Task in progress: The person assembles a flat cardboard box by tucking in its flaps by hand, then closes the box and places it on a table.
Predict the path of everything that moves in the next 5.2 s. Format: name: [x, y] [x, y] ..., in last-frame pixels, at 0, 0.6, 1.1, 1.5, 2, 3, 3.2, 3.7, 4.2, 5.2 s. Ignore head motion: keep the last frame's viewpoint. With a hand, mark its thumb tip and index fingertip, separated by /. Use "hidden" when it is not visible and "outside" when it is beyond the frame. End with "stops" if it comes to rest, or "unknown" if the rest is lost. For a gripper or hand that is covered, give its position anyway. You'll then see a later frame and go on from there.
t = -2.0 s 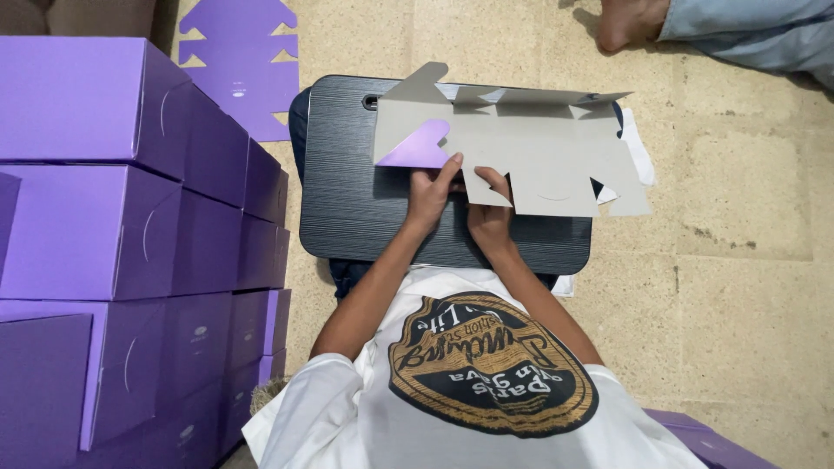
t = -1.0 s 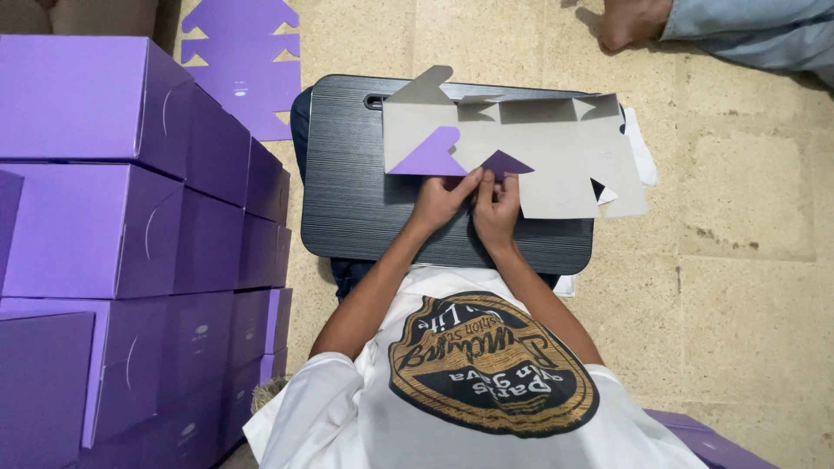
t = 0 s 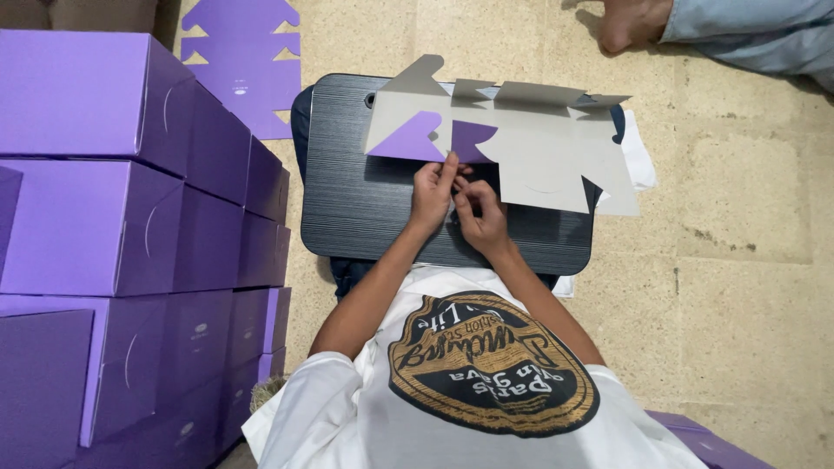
purple cardboard box: [498, 138] [500, 143] [498, 143] [493, 139] [489, 140] [470, 138] [470, 136] [474, 132] [469, 136] [462, 136]
left hand: [455, 154]/[467, 167] [470, 165]/[476, 189] [480, 170]/[480, 191] [462, 166]/[465, 189] [467, 167]/[470, 187] [442, 155]/[448, 175] [445, 159]/[448, 175] [457, 165]/[459, 178] [464, 171]/[460, 168] [469, 168]/[467, 187]
right hand: [457, 195]/[458, 190] [483, 171]/[476, 183] [488, 169]/[487, 180] [485, 169]/[473, 182] [480, 172]/[471, 190] [470, 176]/[465, 193] [477, 175]/[466, 188] [487, 173]/[479, 177] [492, 167]/[495, 175] [486, 171]/[478, 189]

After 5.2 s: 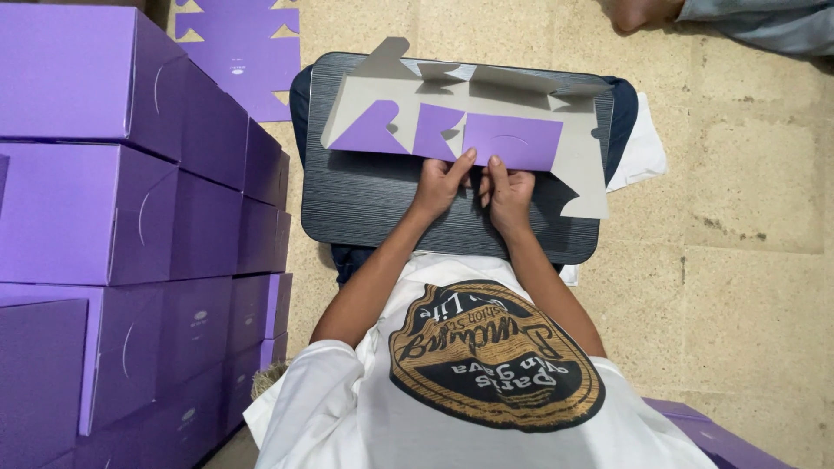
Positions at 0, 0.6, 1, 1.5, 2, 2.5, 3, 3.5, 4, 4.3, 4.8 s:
purple cardboard box: [469, 120] [462, 116] [470, 116] [462, 113] [446, 105] [441, 108] [439, 99] [418, 94] [396, 90] stops
left hand: [476, 154]/[473, 174] [462, 148]/[468, 171] [486, 155]/[487, 180] [472, 150]/[473, 173] [457, 141]/[464, 161] [463, 146]/[469, 163] [466, 150]/[471, 159] [464, 142]/[463, 153] [439, 135]/[445, 140] [433, 132]/[436, 134] [468, 143]/[462, 145]
right hand: [493, 157]/[484, 175] [488, 158]/[475, 174] [493, 158]/[478, 178] [503, 156]/[482, 178] [508, 153]/[487, 169] [510, 155]/[487, 172] [505, 153]/[485, 169] [467, 157]/[465, 176] [476, 167]/[493, 151] [469, 171]/[483, 152] [479, 163]/[482, 161]

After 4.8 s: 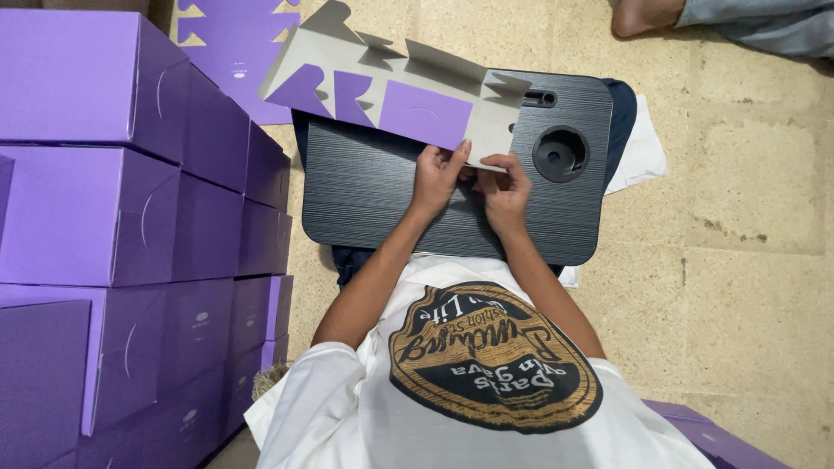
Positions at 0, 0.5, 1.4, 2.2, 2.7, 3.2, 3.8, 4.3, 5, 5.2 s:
purple cardboard box: [397, 89] [406, 91] [400, 84] [401, 79] [406, 84] [409, 84] [452, 136] [460, 145] [517, 156] [521, 147]
left hand: [468, 145]/[462, 147] [479, 151]/[473, 158] [465, 149]/[463, 163] [468, 150]/[466, 164] [484, 158]/[478, 169] [481, 156]/[476, 172] [504, 192]/[490, 195] [466, 184]/[464, 163] [508, 136]/[502, 134] [511, 127]/[528, 124]
right hand: [480, 165]/[483, 163] [501, 154]/[516, 144] [493, 160]/[486, 171] [481, 161]/[477, 173] [487, 160]/[486, 169] [501, 156]/[485, 170] [568, 190]/[581, 182] [574, 190]/[580, 188] [636, 156]/[673, 137] [623, 137]/[675, 118]

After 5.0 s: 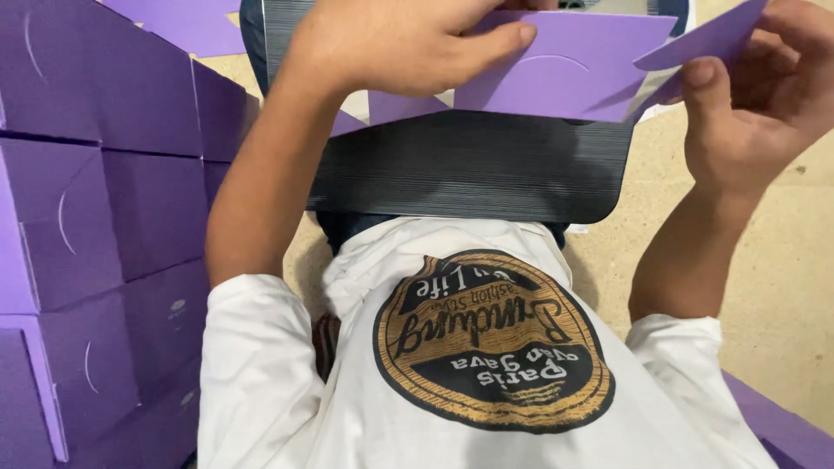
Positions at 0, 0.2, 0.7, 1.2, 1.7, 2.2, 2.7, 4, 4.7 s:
purple cardboard box: [534, 63] [543, 48] [557, 53] [555, 59] [552, 59] outside [426, 62] [440, 93] [448, 96]
left hand: [525, 32]/[515, 30] [531, 17]/[555, 12] [565, 30]/[587, 3] [578, 51]/[604, 15] [568, 63]/outside outside [503, 114]/[491, 84] [509, 162]/[472, 109] [518, 152]/[489, 102]
right hand: [698, 55]/[757, 23] [685, 26]/outside [663, 40]/outside [638, 41]/outside [654, 32]/outside [632, 45]/[627, 54] [567, 184]/[577, 125] [570, 179]/[557, 191] [561, 164]/[545, 174]

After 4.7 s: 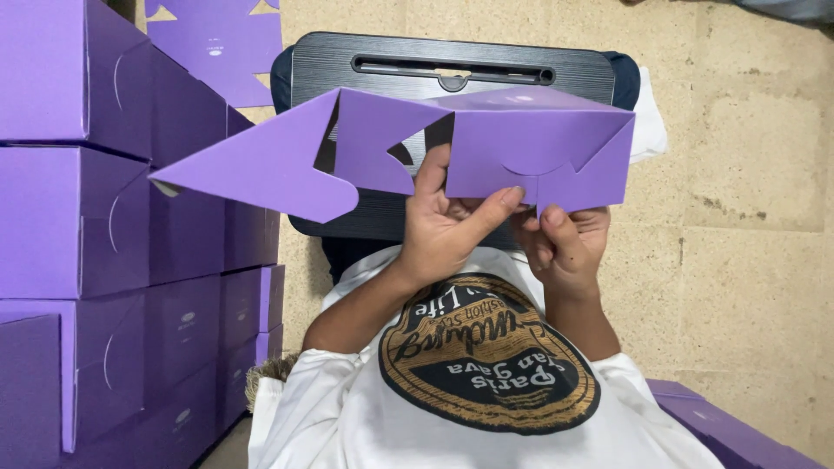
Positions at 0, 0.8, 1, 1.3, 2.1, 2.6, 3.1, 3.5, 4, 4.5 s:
purple cardboard box: [450, 149] [439, 123] [461, 127] [460, 111] [498, 108] [538, 142] [539, 154] [530, 156] [545, 114] [551, 145]
left hand: [508, 194]/[483, 153] [525, 190]/[521, 210] [514, 172]/[515, 153] [461, 183]/[473, 153] [421, 165]/[424, 172] [461, 150]/[451, 150] [484, 175]/[472, 175] [493, 189]/[479, 187] [519, 187]/[498, 187] [444, 138]/[473, 106]
right hand: [544, 205]/[532, 214] [548, 178]/[526, 211] [489, 177]/[480, 178] [430, 256]/[423, 249] [518, 177]/[551, 141] [609, 139]/[637, 108] [554, 167]/[582, 149] [539, 195]/[552, 163] [551, 175]/[545, 170] [525, 204]/[525, 188]

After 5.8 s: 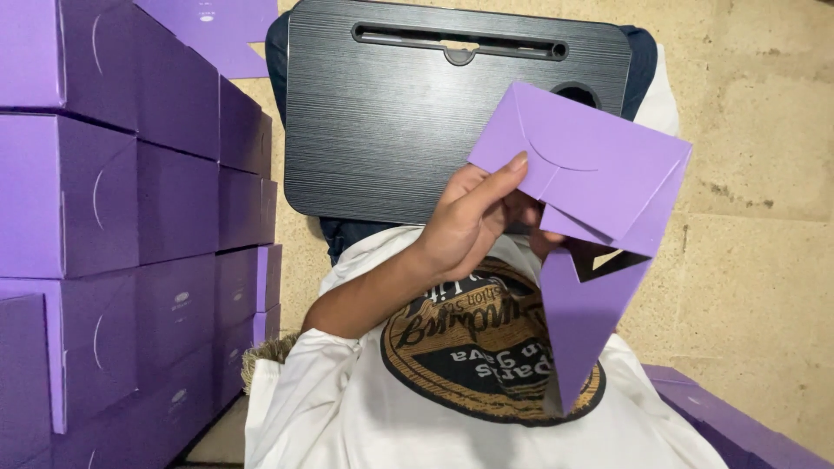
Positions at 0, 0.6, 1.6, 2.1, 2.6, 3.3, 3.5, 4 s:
purple cardboard box: [586, 195] [595, 162] [563, 139] [555, 114] [571, 118] [526, 108] [525, 120] [525, 119]
left hand: [525, 160]/[548, 179] [497, 152]/[516, 175] [530, 185]/[538, 166] [520, 157]/[532, 135] [511, 161]/[494, 104] [454, 102]/[449, 75] [460, 111]/[453, 74] [462, 108]/[465, 70]
right hand: [574, 239]/[576, 228] [673, 245]/[679, 207] [551, 187]/[554, 189] [507, 144]/[508, 150] [496, 113]/[505, 116] [577, 133]/[611, 125] [584, 120]/[615, 100] [591, 121]/[603, 106]

